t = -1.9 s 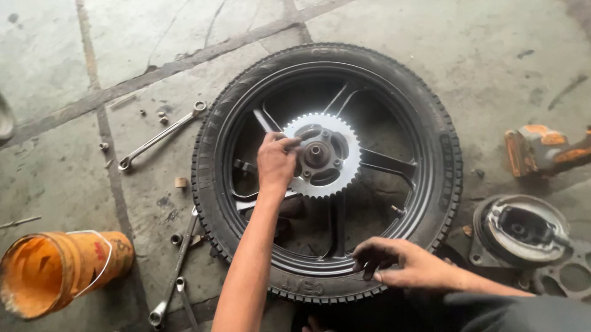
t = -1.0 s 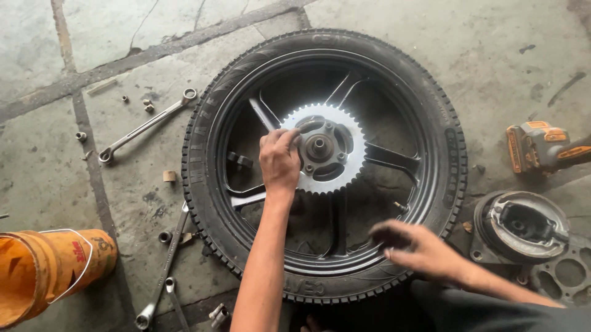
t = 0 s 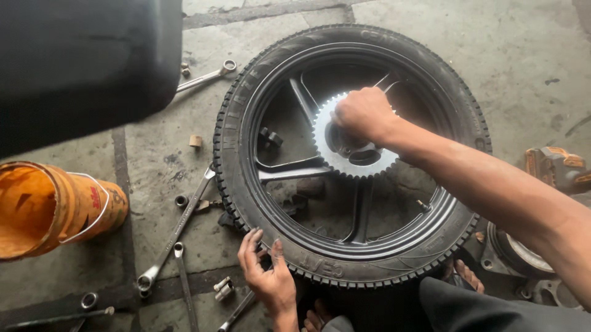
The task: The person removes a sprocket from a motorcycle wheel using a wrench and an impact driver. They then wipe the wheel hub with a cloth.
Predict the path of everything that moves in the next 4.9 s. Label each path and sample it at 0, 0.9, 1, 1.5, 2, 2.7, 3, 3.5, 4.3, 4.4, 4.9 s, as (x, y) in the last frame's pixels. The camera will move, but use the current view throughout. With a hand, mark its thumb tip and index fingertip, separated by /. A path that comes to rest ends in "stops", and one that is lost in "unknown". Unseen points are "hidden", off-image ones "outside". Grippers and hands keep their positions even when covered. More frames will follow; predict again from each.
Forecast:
motorcycle wheel with sprocket: (353, 155) (353, 155) (353, 155) (353, 155) (353, 155) (353, 155) (353, 155) (358, 134) (361, 142) (357, 151) (358, 157)
black rubber damper pieces: (227, 220) (227, 220) (227, 220) (227, 220) (227, 220) (227, 220) (227, 220) (227, 220) (227, 220) (227, 220) (235, 280)
left hand: (277, 240)/(260, 232) (279, 240)/(266, 232) (279, 240)/(266, 232) (281, 240)/(268, 232) (283, 240)/(270, 232) (282, 238)/(270, 231) (270, 252)/(259, 244) (294, 271)/(271, 253) (321, 272)/(288, 250) (317, 264)/(286, 245) (278, 229)/(275, 226)
right hand: (334, 114)/(351, 116) (345, 106)/(351, 101) (347, 124)/(345, 113) (350, 115)/(344, 107) (347, 114)/(343, 109) (336, 105)/(353, 105) (344, 140)/(354, 137) (376, 225)/(392, 224) (370, 238)/(398, 239) (371, 233)/(400, 241) (377, 220)/(406, 228)

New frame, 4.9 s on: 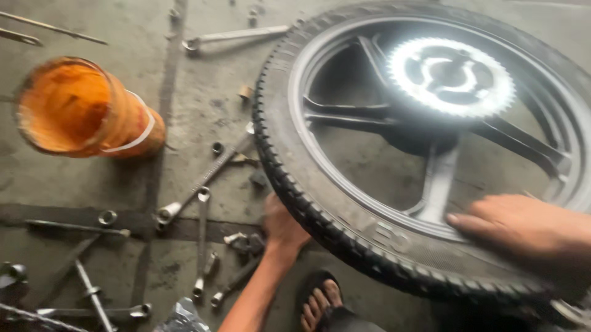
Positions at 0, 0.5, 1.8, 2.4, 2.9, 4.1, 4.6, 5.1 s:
motorcycle wheel with sprocket: (434, 148) (414, 145) (409, 126) (415, 140) stops
steel ring wrench: (240, 279) hidden (254, 281) (540, 188) (585, 132) (486, 161) (491, 169) (500, 139)
left hand: (316, 202)/(312, 199) (268, 199)/(261, 182) (242, 305)/(241, 290) (509, 210)/(553, 183) (464, 118)/(452, 108) (470, 129)/(480, 123) (461, 122)/(477, 112) (459, 117)/(471, 114)
right hand: (454, 217)/(482, 238) (428, 222)/(447, 245) (428, 260)/(422, 233) (571, 230)/(581, 184) outside (502, 154)/(494, 166) (504, 159)/(501, 170) (502, 131)/(500, 125)

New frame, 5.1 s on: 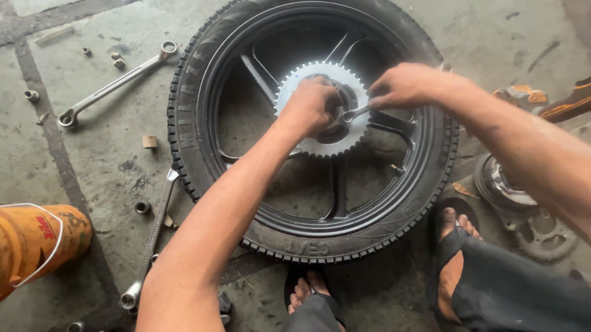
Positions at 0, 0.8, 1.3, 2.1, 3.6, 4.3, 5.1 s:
steel ring wrench: (379, 103) (377, 117) (356, 159) (377, 104) (415, 108) (403, 176) (395, 167)
left hand: (330, 114)/(339, 105) (326, 115)/(336, 104) (326, 113)/(338, 102) (324, 109)/(335, 101) (334, 87)/(329, 82) (333, 92)/(334, 89) (348, 90)/(350, 84)
right hand: (371, 108)/(370, 95) (365, 116)/(367, 112) (352, 143)/(345, 150) (366, 113)/(371, 108) (403, 102)/(421, 120) (403, 177)/(403, 176) (395, 167)/(400, 168)

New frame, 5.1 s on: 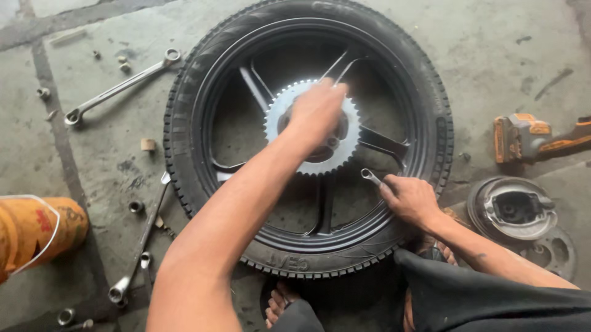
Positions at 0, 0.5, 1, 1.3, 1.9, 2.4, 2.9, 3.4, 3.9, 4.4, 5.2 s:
left hand: (336, 106)/(339, 100) (323, 109)/(324, 100) (325, 102)/(327, 100) (327, 103)/(327, 102) (326, 111)/(326, 108) (329, 111)/(327, 110) (332, 137)/(330, 139) (337, 137)/(336, 136) (338, 138)/(332, 139) (335, 144)/(334, 146) (336, 144)/(336, 144)

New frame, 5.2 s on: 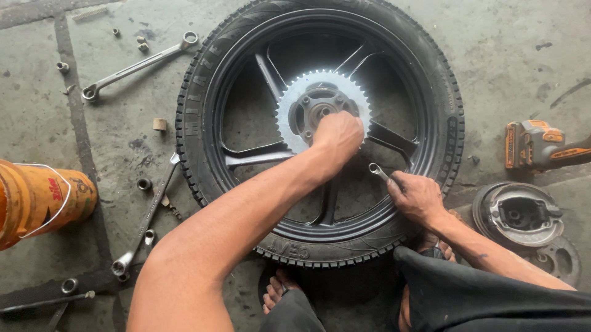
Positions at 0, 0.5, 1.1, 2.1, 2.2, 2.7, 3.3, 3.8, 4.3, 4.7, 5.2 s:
left hand: (345, 136)/(345, 137) (330, 130)/(329, 129) (312, 141)/(313, 120) (308, 135)/(309, 122) (305, 137)/(305, 127) (310, 132)/(305, 124) (307, 105)/(311, 90) (312, 101)/(306, 87) (303, 102)/(305, 93) (305, 111)/(312, 90) (304, 103)/(295, 95)

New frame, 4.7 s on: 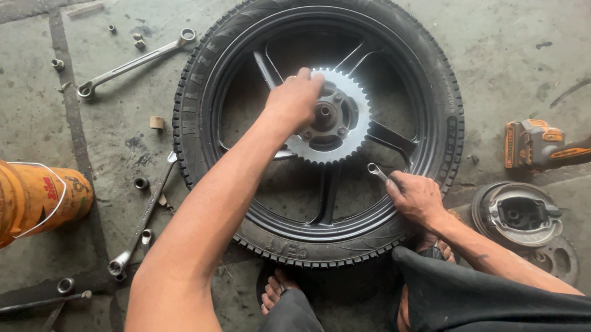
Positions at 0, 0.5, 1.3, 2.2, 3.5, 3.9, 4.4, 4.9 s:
steel ring wrench: (389, 180) (388, 181) (393, 147) (393, 139) (398, 126) (390, 107) (382, 107) (382, 126)
left hand: (306, 109)/(314, 88) (306, 101)/(297, 92) (307, 100)/(303, 92) (309, 131)/(272, 89) (335, 106)/(344, 79) (343, 118)/(328, 74) (340, 103)/(343, 85) (339, 106)/(334, 80)
right hand: (389, 182)/(394, 185) (388, 182)/(393, 185) (390, 147)/(387, 149) (378, 132)/(388, 137) (408, 126)/(425, 147) (391, 106)/(411, 120) (386, 106)/(410, 122) (387, 125)/(398, 142)

